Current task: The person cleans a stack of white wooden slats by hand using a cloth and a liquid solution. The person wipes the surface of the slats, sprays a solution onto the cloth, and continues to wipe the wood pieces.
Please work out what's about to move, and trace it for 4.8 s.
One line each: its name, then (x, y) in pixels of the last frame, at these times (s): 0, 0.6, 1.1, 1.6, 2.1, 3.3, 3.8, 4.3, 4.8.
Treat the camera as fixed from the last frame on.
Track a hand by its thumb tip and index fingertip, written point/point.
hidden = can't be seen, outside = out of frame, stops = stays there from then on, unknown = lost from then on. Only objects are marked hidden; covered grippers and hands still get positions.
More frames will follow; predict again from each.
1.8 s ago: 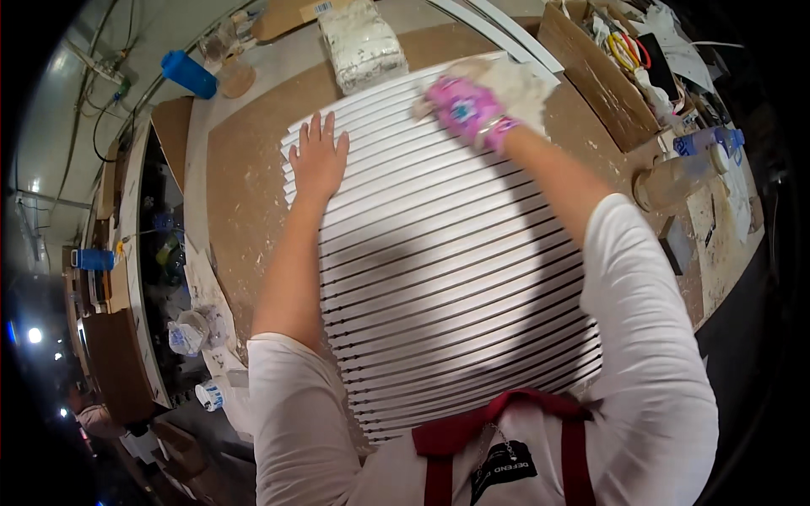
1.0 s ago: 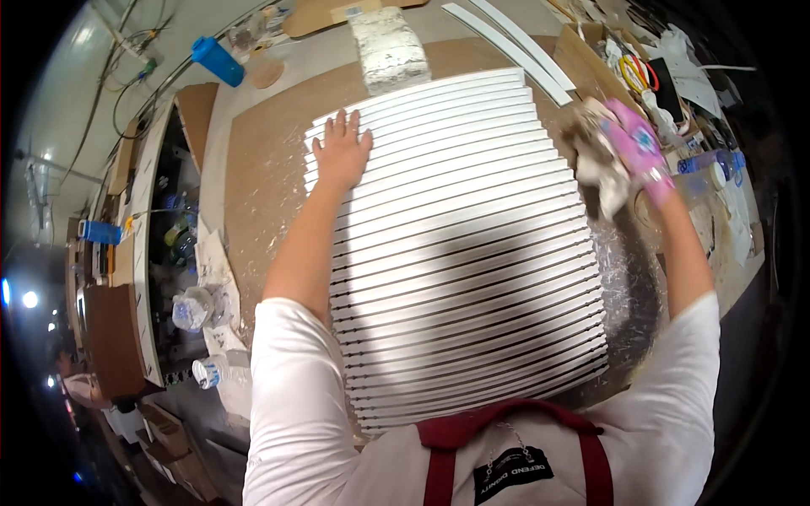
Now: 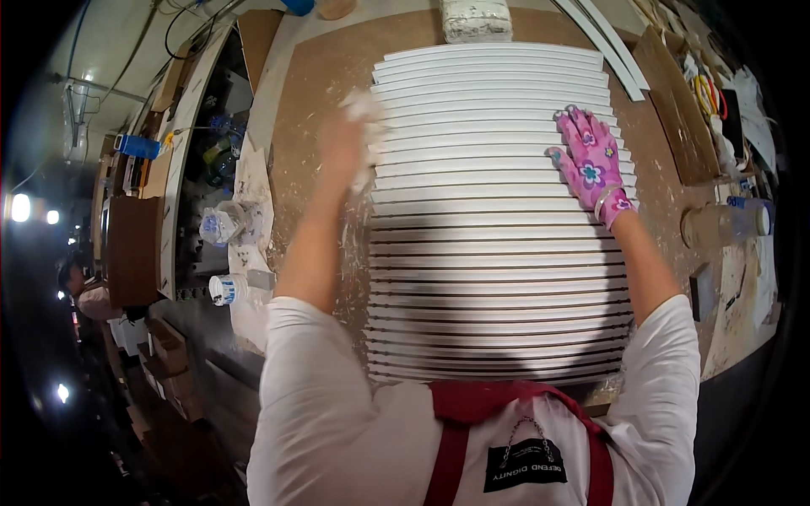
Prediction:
beige cloth rag: (364, 126) (320, 182) (467, 179) (679, 219) (585, 275) (636, 235) (522, 233) (651, 237) (668, 258)
left hand: (374, 119)/(361, 104) (317, 187)/(317, 182) (422, 227)/(398, 174) (437, 237)/(419, 188) (451, 374)/(463, 333) (434, 267)/(409, 222) (403, 292)/(383, 267) (400, 290)/(390, 250) (391, 286)/(389, 248)
right hand: (556, 152)/(563, 119) (553, 148)/(559, 114) (462, 228)/(454, 173) (676, 228)/(683, 200) (631, 308)/(629, 287) (625, 264)/(623, 234) (460, 277)/(451, 260) (616, 256)/(620, 238) (653, 277)/(657, 255)

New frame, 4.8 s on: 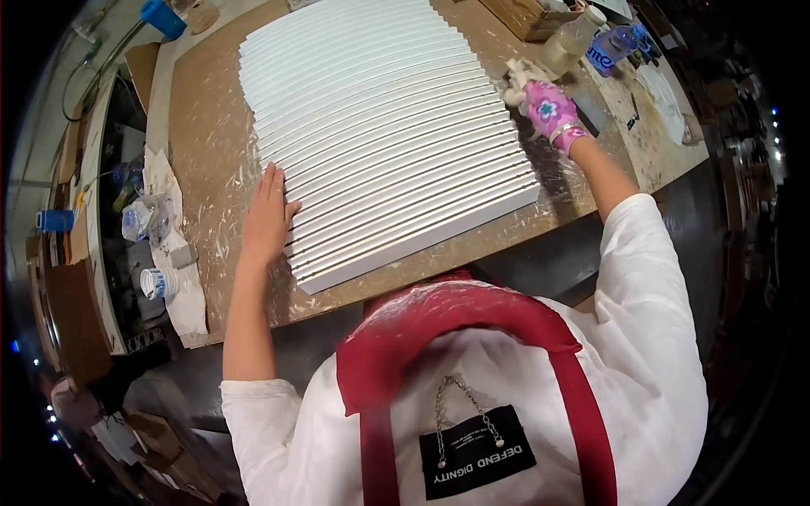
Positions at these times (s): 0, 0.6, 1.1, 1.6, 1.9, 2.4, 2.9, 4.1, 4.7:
beige cloth rag: (521, 81) (479, 97) (491, 94) (491, 127) (555, 92) (545, 92) stops
stack of white wooden slats: (380, 133) (380, 133) (380, 133) (380, 133) (380, 133) (366, 107) (356, 114) (370, 149) (340, 148)
left hand: (290, 206)/(276, 171) (323, 183)/(309, 153) (326, 179)/(313, 149) (382, 266)/(360, 215) (380, 262)/(362, 214) (382, 255)/(367, 210) (381, 268)/(375, 228) (390, 267)/(394, 265) (232, 182)/(229, 196)
right hand: (520, 105)/(514, 88) (469, 130)/(461, 114) (504, 121)/(496, 102) (501, 169)/(492, 156) (572, 112)/(574, 94) (476, 45)/(469, 25) outside (385, 35)/(396, 23) (454, 133)/(475, 122)

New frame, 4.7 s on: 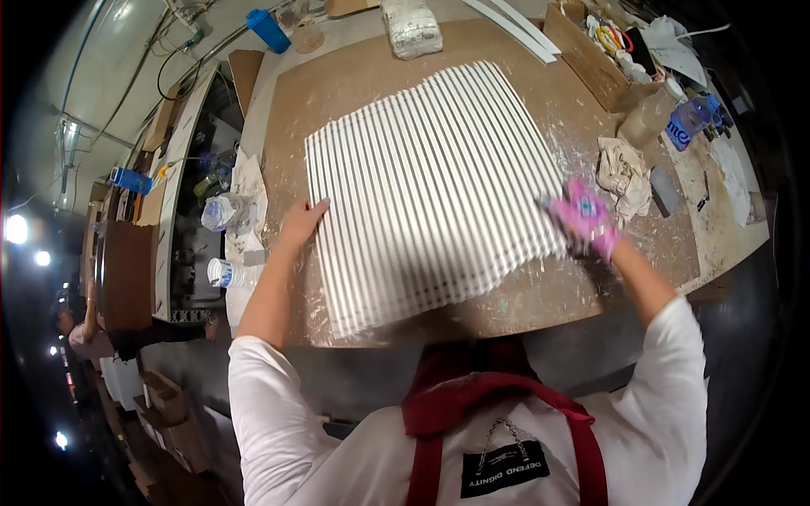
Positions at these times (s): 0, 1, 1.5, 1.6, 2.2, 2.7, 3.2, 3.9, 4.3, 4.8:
stack of white wooden slats: (430, 196) (461, 168) (458, 160) (457, 160) (452, 153) (454, 170) stops
left hand: (322, 203)/(317, 213) (432, 79)/(424, 69) (409, 297)/(415, 247) (402, 292)/(408, 247) (278, 160)/(281, 157) (334, 81)/(339, 89) (373, 87)/(360, 80) (384, 81)/(368, 80) (382, 80)/(364, 79) (381, 72)/(364, 75)
right hand: (538, 204)/(559, 195) (430, 288)/(427, 294) (430, 286)/(423, 288) (420, 285)/(412, 287) (554, 119)/(546, 112) (500, 56)/(516, 51) (477, 68)/(483, 50) (474, 64)/(484, 49) (476, 117)/(469, 86) (473, 70)/(475, 48)

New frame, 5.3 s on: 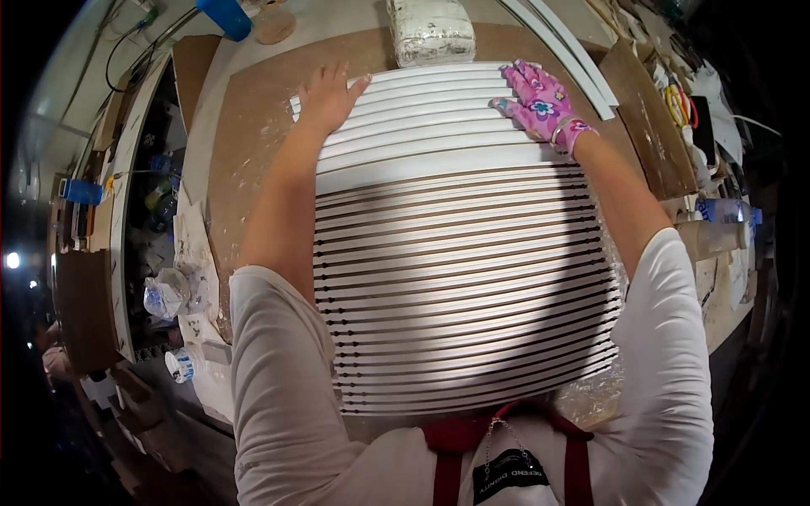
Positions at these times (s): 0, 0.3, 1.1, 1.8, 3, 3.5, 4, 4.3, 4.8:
stack of white wooden slats: (458, 238) (456, 238) (453, 230) (452, 224) (446, 238) (450, 243) (450, 245) (450, 246) (449, 256)
left hand: (367, 79)/(343, 61) (318, 188)/(305, 161) (335, 200)/(312, 166) (337, 260)/(313, 239) (327, 324)/(302, 298) (305, 327)/(289, 303) (339, 368)/(316, 345) (335, 350)/(306, 327) (351, 410)/(316, 383)
right hand: (501, 104)/(512, 70) (584, 148)/(590, 130) (564, 163)/(575, 151) (585, 219)/(591, 193) (588, 301)/(597, 268) (613, 298)/(625, 263) (591, 346)/(601, 315) (591, 324)/(614, 289) (581, 381)/(603, 351)

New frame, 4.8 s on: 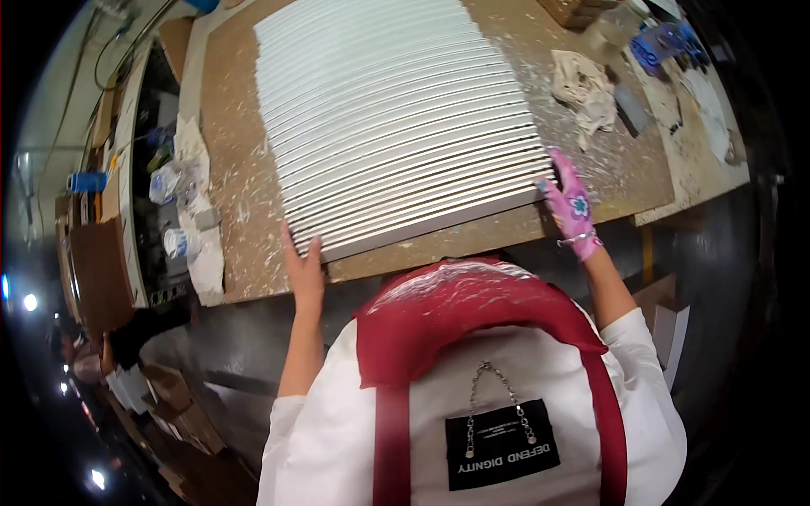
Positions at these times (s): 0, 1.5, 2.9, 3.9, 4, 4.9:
beige cloth rag: (583, 92) hidden (559, 124) (499, 112) (375, 175) (527, 160)
stack of white wooden slats: (399, 120) (384, 106) stops
left hand: (316, 241)/(285, 224) (223, 52)/(242, 53) (378, 247)/(365, 181) (386, 237)/(352, 179) (385, 238)/(350, 181) (481, 134)/(489, 130)
right hand: (539, 182)/(553, 152) outside (559, 131)/(574, 96) (499, 144)/(497, 125) (421, 196)/(414, 170) (550, 187)/(547, 157)

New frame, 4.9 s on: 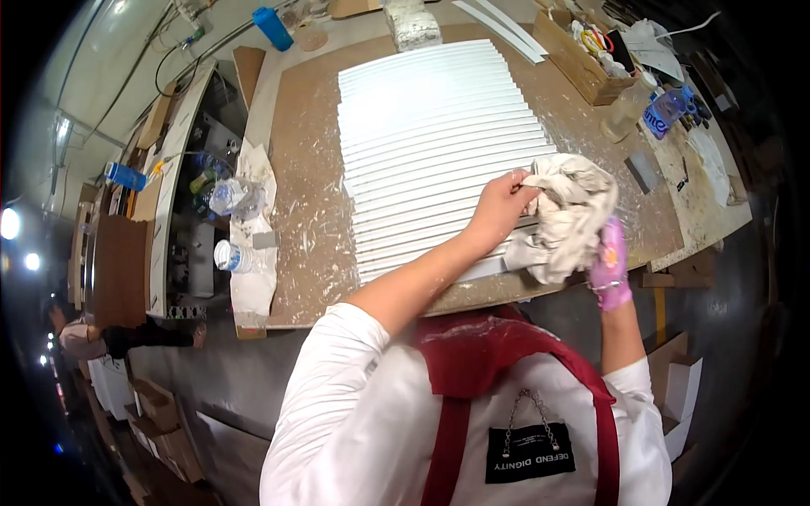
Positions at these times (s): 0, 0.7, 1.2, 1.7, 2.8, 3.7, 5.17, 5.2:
beige cloth rag: (567, 215) (666, 195) (641, 171) (660, 182) (661, 168) (622, 189) (633, 164) (621, 150)
clear bottle of yellowish solution: (626, 111) (626, 111) (626, 111) (626, 111) (628, 143) (595, 129) (605, 100) (605, 100)
left hand: (539, 189)/(543, 187) (619, 140)/(615, 138) (661, 151)/(650, 148) (608, 116)/(598, 103) (600, 138)/(624, 117) (582, 125)/(608, 121) (483, 163)/(468, 109) (471, 188)/(457, 129)
right hand: (587, 233)/(584, 210) (682, 211)/(687, 168) (677, 181)/(661, 164) (668, 198)/(668, 182) (670, 180)/(667, 166) (635, 195)/(626, 181) (653, 173)/(639, 160) (633, 164)/(620, 150)

